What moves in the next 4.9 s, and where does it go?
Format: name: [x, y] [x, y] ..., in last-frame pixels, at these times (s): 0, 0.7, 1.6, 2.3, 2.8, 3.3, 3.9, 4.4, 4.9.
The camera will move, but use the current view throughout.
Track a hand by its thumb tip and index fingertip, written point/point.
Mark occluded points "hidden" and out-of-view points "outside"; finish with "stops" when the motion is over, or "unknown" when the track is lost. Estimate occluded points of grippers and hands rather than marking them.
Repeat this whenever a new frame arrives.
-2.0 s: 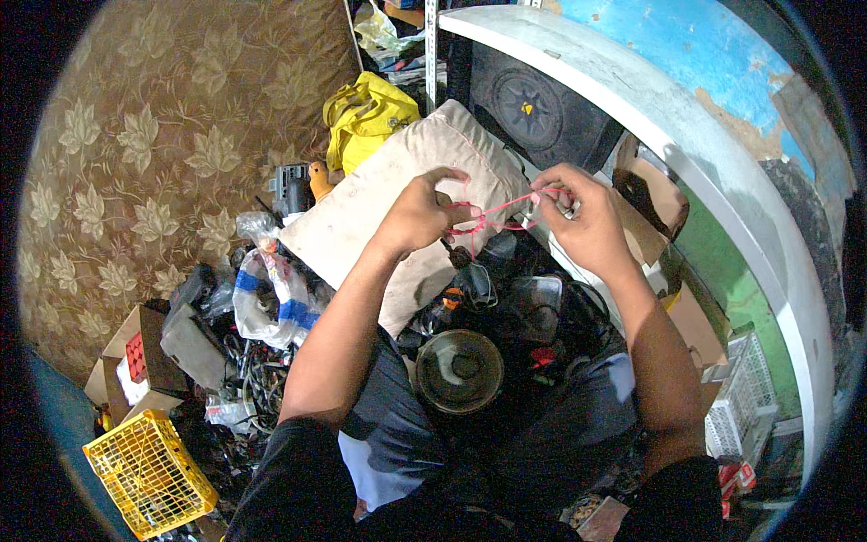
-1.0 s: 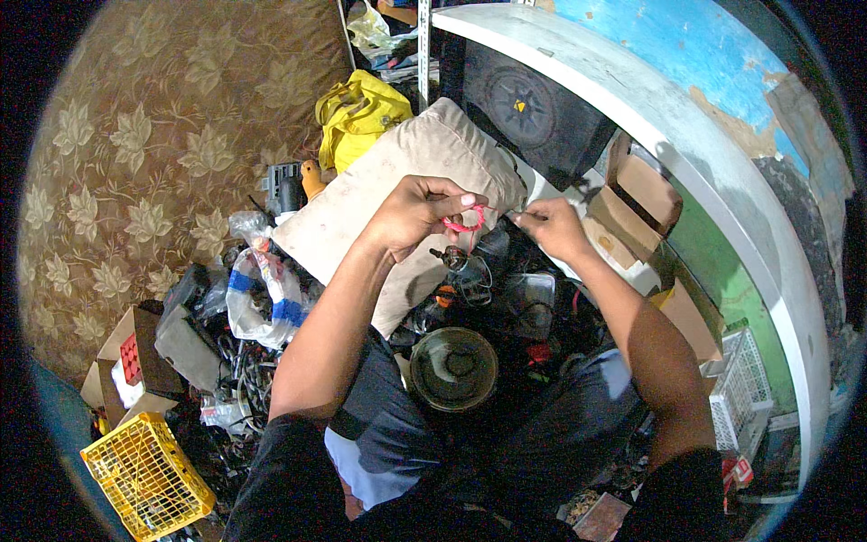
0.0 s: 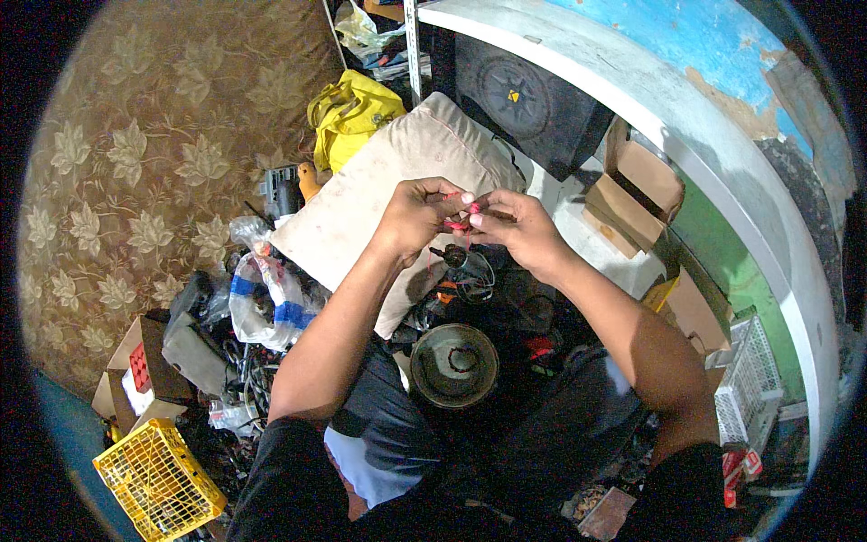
red wire coil with small attached motor: [463, 220] [469, 222] [465, 220] [475, 224] [446, 211] [438, 200] [451, 200] [460, 209] [477, 216]
left hand: [468, 195]/[469, 202] [470, 206]/[472, 206] [464, 200]/[466, 197] [478, 209]/[475, 210] [455, 195]/[451, 201] [439, 174]/[445, 188] [458, 176]/[462, 192] [464, 183]/[466, 200] [481, 190]/[485, 205]
right hand: [472, 220]/[470, 215] [485, 216]/[497, 203] [484, 223]/[481, 220] [495, 201]/[486, 212] [556, 157]/[567, 177] [533, 199]/[536, 206] [495, 214]/[499, 200] [500, 196]/[501, 196] [488, 214]/[476, 204]

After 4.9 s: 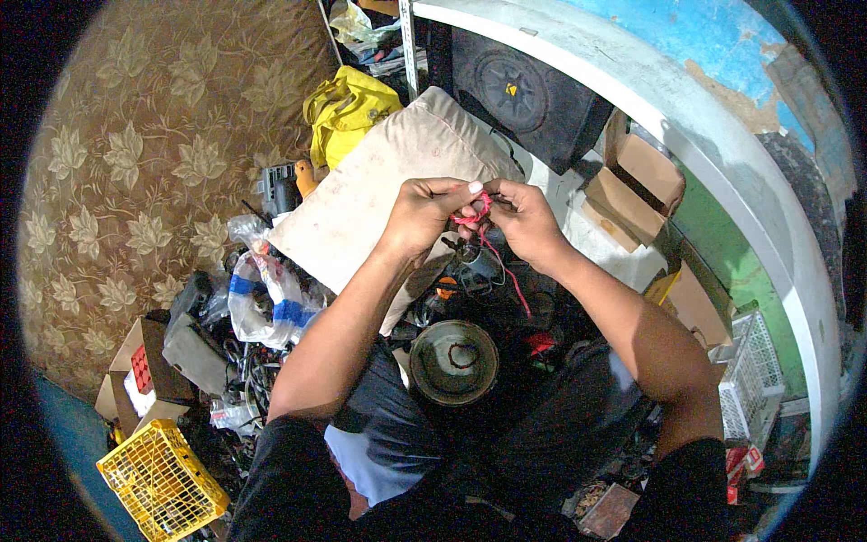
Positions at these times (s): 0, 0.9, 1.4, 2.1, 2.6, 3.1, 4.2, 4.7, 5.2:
red wire coil with small attached motor: [473, 211] [473, 213] [479, 215] [474, 217] [475, 221] [469, 223] [439, 215] [442, 194] [457, 203]
left hand: [476, 185]/[481, 200] [481, 184]/[483, 196] [481, 194]/[481, 201] [476, 195]/[477, 205] [476, 196]/[475, 206] [474, 195]/[471, 205] [451, 208]/[445, 209] [446, 173]/[453, 185] [463, 180]/[468, 193]
right hand: [484, 209]/[472, 200] [494, 188]/[483, 183] [494, 196]/[489, 194] [492, 202]/[494, 195] [484, 206]/[488, 203] [479, 211]/[477, 217] [571, 145]/[573, 162] [526, 198]/[534, 215] [499, 184]/[498, 183]

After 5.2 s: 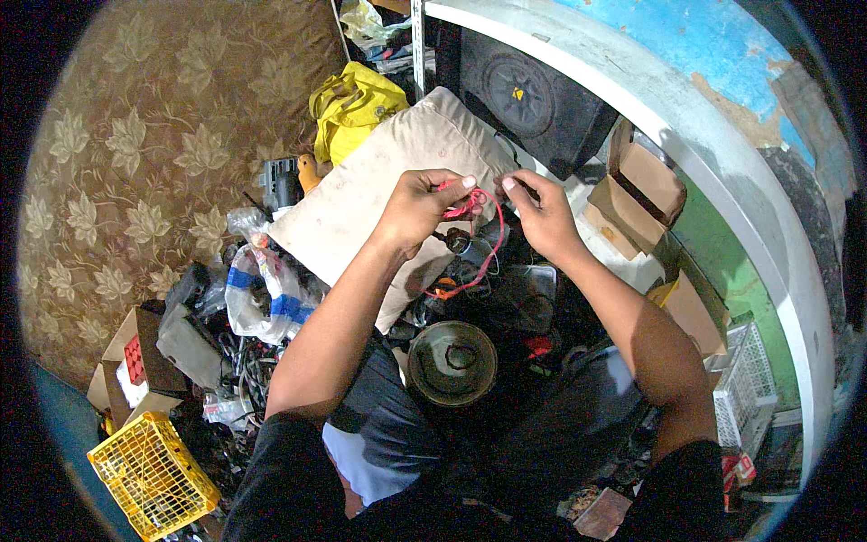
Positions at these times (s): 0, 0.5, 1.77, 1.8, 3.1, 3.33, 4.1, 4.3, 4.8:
red wire coil with small attached motor: [463, 203] [459, 198] [470, 203] [470, 203] [474, 204] [472, 203] [452, 190] [443, 187] [445, 188]
left hand: [470, 181]/[475, 194] [461, 171]/[467, 191] [477, 175]/[481, 196] [477, 176]/[481, 196] [483, 182]/[484, 184] [478, 184]/[477, 184] [455, 163]/[458, 173] [441, 158]/[441, 168] [436, 161]/[448, 171]
right hand: [505, 186]/[503, 185] [494, 203]/[496, 204] [482, 211]/[474, 212] [482, 210]/[474, 211] [482, 204]/[471, 197] [486, 208]/[481, 209] [513, 198]/[508, 209] [520, 211]/[520, 214] [513, 220]/[501, 217]

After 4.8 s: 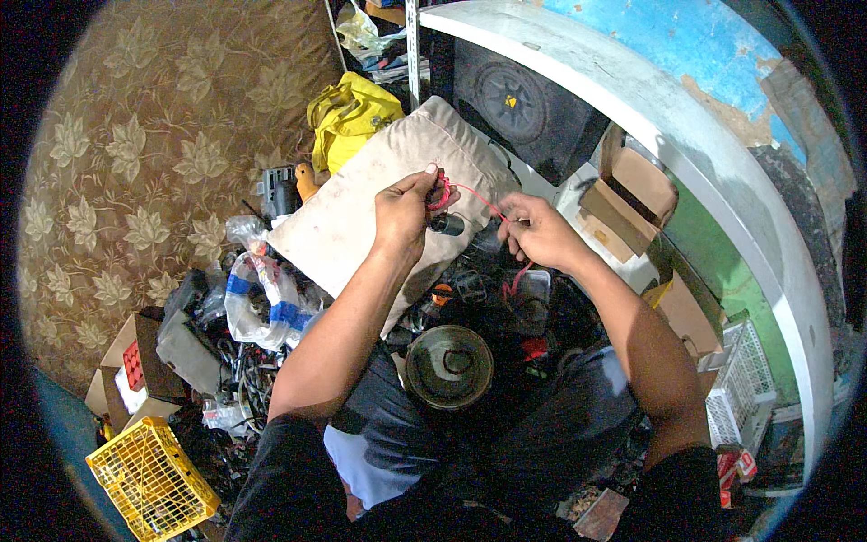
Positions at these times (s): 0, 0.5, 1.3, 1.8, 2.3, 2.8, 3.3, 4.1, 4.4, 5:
red wire coil with small attached motor: [442, 194] [465, 205] [486, 241] [490, 227] [495, 217] [500, 216] [491, 210] [490, 213] [478, 208] [493, 228]
left hand: [433, 168]/[445, 177] [457, 181]/[469, 190] [484, 217]/[483, 233] [483, 208]/[486, 216] [481, 199]/[485, 203] [485, 200]/[484, 203] [471, 196]/[471, 201] [475, 197]/[477, 203] [465, 195]/[469, 202] [494, 216]/[498, 225]
right hand: [509, 225]/[497, 222] [471, 199]/[476, 223] [502, 212]/[508, 220] [509, 206]/[504, 199] [505, 205]/[497, 209] [506, 202]/[499, 199] [525, 194]/[523, 188] [522, 181]/[525, 201] [571, 156]/[575, 177] [570, 152]/[555, 167]

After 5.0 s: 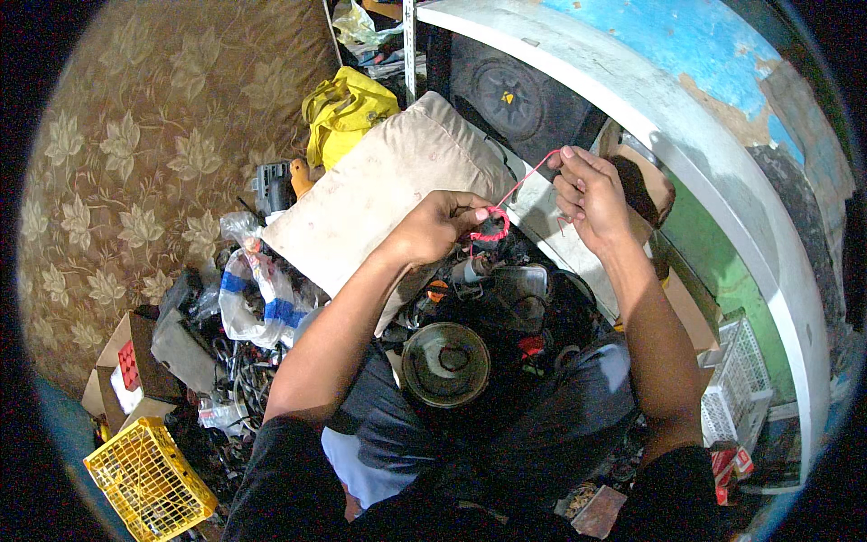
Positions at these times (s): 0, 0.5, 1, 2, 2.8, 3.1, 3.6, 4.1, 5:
red wire coil with small attached motor: [489, 225] [504, 221] [493, 210] [487, 213] [484, 203] [480, 204] [522, 238] [519, 240] [496, 217]
left hand: [490, 212]/[493, 221] [497, 207]/[509, 202] [484, 202]/[487, 202] [480, 203]/[476, 208] [474, 192]/[469, 194] [468, 193]/[462, 193] [506, 233]/[511, 225] [517, 231]/[515, 226] [495, 206]/[492, 199]
right hand: [567, 148]/[551, 163] [530, 179]/[525, 191] [514, 189]/[514, 183] [499, 203]/[493, 210] [528, 173]/[534, 197] [504, 212]/[503, 224] [534, 181]/[531, 188] [557, 155]/[551, 164] [510, 214]/[511, 227]

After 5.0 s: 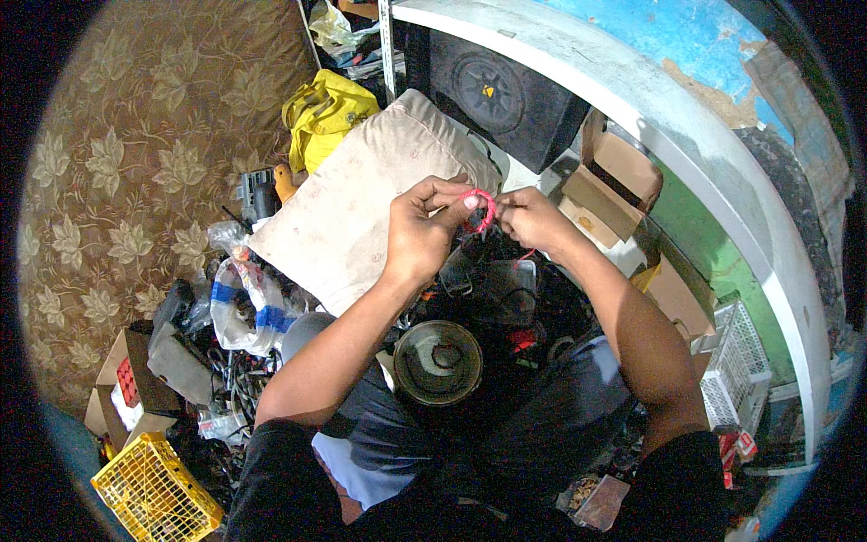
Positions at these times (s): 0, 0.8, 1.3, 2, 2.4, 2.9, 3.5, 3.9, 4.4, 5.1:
red wire coil with small attached motor: [478, 213] [472, 208] [486, 227] [462, 219] [459, 205] [457, 210] [468, 208] [478, 206] [489, 238] [471, 240]
left hand: [476, 201]/[473, 194] [468, 196]/[465, 192] [482, 205]/[482, 202] [461, 194]/[459, 196] [449, 188]/[446, 187] [445, 189]/[441, 181] [466, 202]/[468, 184] [470, 201]/[469, 183] [486, 221]/[489, 216] [477, 226]/[481, 226]
right hand: [493, 209]/[495, 222] [517, 165]/[515, 179] [496, 222]/[490, 229] [472, 208]/[476, 203] [471, 214]/[479, 203] [470, 211]/[475, 200] [485, 210]/[488, 202] [491, 197]/[491, 199] [513, 172]/[514, 163] [528, 179]/[536, 174]

